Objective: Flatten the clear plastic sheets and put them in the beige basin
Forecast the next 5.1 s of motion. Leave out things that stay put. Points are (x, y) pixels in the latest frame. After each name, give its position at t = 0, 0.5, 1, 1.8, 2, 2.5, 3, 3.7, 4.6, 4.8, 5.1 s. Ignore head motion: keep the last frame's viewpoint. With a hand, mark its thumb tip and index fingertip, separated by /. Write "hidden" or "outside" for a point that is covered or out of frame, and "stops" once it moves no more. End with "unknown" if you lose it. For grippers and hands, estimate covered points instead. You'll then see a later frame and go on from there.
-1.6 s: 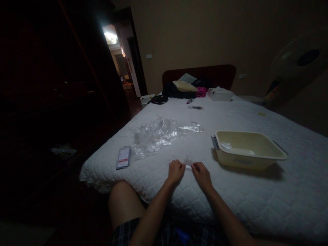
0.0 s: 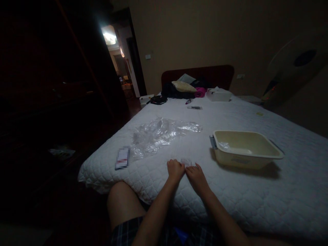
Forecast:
small folded clear plastic sheet: (187, 163) (192, 171) (186, 173) (184, 169) (183, 169) (188, 167) (229, 139) (226, 146) (221, 145) (220, 145) (221, 141)
left hand: (181, 164)/(179, 166) (172, 156)/(177, 159) (184, 168)/(184, 166) (181, 164)/(182, 164) (180, 162)/(181, 164) (183, 167)/(182, 164) (183, 165)/(182, 164) (182, 161)/(182, 162) stops
right hand: (189, 172)/(184, 171) (197, 165)/(192, 165) (190, 165)/(187, 165) (188, 165)/(186, 166) (189, 165)/(188, 166) (193, 162)/(191, 164) (234, 134)/(234, 137) (226, 140)/(226, 137) unknown

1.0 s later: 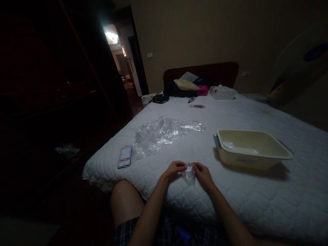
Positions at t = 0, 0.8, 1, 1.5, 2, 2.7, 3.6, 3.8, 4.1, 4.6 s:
small folded clear plastic sheet: (189, 173) (186, 169) (186, 169) (191, 167) (234, 139) (230, 146) (225, 145) (224, 145) (225, 141) (229, 145)
left hand: (187, 168)/(186, 166) (184, 164)/(184, 164) (183, 162)/(184, 164) (186, 167)/(185, 164) (186, 164)/(185, 163) (185, 161)/(185, 162) (185, 160)/(184, 162) (184, 160)/(184, 162) (183, 159)/(183, 162) (170, 159)/(170, 161)
right hand: (193, 165)/(190, 165) (190, 165)/(189, 166) (192, 165)/(190, 166) (196, 162)/(194, 164) (239, 134)/(240, 136) (231, 140)/(231, 137) unknown

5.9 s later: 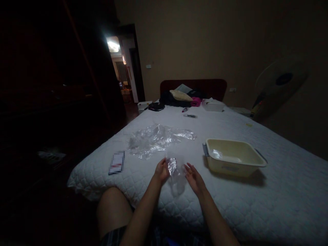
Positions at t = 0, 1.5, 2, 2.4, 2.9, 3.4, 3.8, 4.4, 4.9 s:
wrinkled clear plastic sheet: (176, 173) (183, 173) (186, 172) (186, 173) (183, 179) (186, 172) (179, 176) (179, 177) (176, 174)
left hand: (166, 158)/(171, 159) (166, 162)/(171, 163) (167, 163)/(171, 163) (172, 164)/(173, 165) (177, 160)/(178, 158) (174, 161)/(175, 163) (167, 160)/(166, 164) (168, 162)/(167, 167) (168, 167)/(169, 160)
right hand: (192, 168)/(188, 164) (193, 168)/(195, 167) (198, 169)/(201, 168) (203, 165)/(209, 160) (180, 160)/(180, 154) (191, 147)/(192, 152) (191, 149)/(191, 155) (190, 157)/(191, 155) (179, 169)/(180, 161)

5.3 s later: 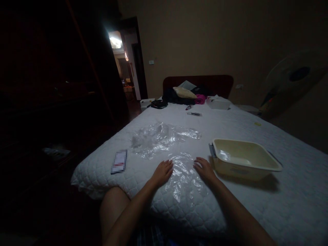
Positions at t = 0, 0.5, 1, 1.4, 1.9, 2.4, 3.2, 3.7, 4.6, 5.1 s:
left hand: (172, 171)/(174, 165) (171, 171)/(174, 164) (171, 171)/(173, 164) (167, 173)/(170, 166) (168, 176)/(170, 172) (169, 173)/(170, 173) (169, 176)/(170, 176) (170, 175)/(169, 177) (168, 174)/(168, 172) (168, 181)/(172, 178)
right hand: (194, 165)/(193, 162) (193, 165)/(190, 162) (172, 193)/(172, 188) (174, 187)/(173, 188) (177, 176)/(174, 176) (173, 175)/(174, 171) (174, 171)/(173, 172) (177, 171)/(178, 167) (176, 173)/(175, 175) (178, 172)/(176, 174)

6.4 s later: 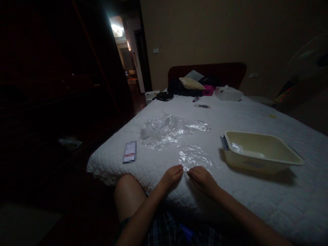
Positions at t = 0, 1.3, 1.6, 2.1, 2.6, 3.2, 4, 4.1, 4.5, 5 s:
left hand: (181, 175)/(186, 172) (182, 174)/(185, 172) (182, 174)/(185, 172) (183, 174)/(187, 171) (189, 178)/(193, 174) stops
right hand: (191, 176)/(187, 175) (189, 160)/(189, 162) (190, 160)/(190, 163) (200, 167)/(197, 166) (203, 194)/(198, 192) (202, 172)/(197, 170) (194, 158)/(192, 158) (193, 158)/(192, 158) (194, 157)/(191, 155) (200, 158)/(197, 155)

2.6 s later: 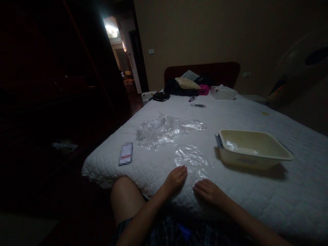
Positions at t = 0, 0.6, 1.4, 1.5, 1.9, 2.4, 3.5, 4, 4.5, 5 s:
left hand: (184, 177)/(189, 173) (184, 177)/(188, 173) (184, 177)/(187, 174) (184, 177)/(187, 174) (184, 177)/(187, 174) (184, 177)/(188, 173) (193, 183)/(198, 176) stops
right hand: (198, 192)/(193, 190) (196, 170)/(192, 169) (189, 158)/(187, 157) (188, 158)/(187, 157) (189, 156)/(187, 154) (195, 157)/(192, 154) (213, 182)/(208, 179) (213, 185)/(205, 182) (211, 182)/(204, 179) (202, 164)/(195, 160)

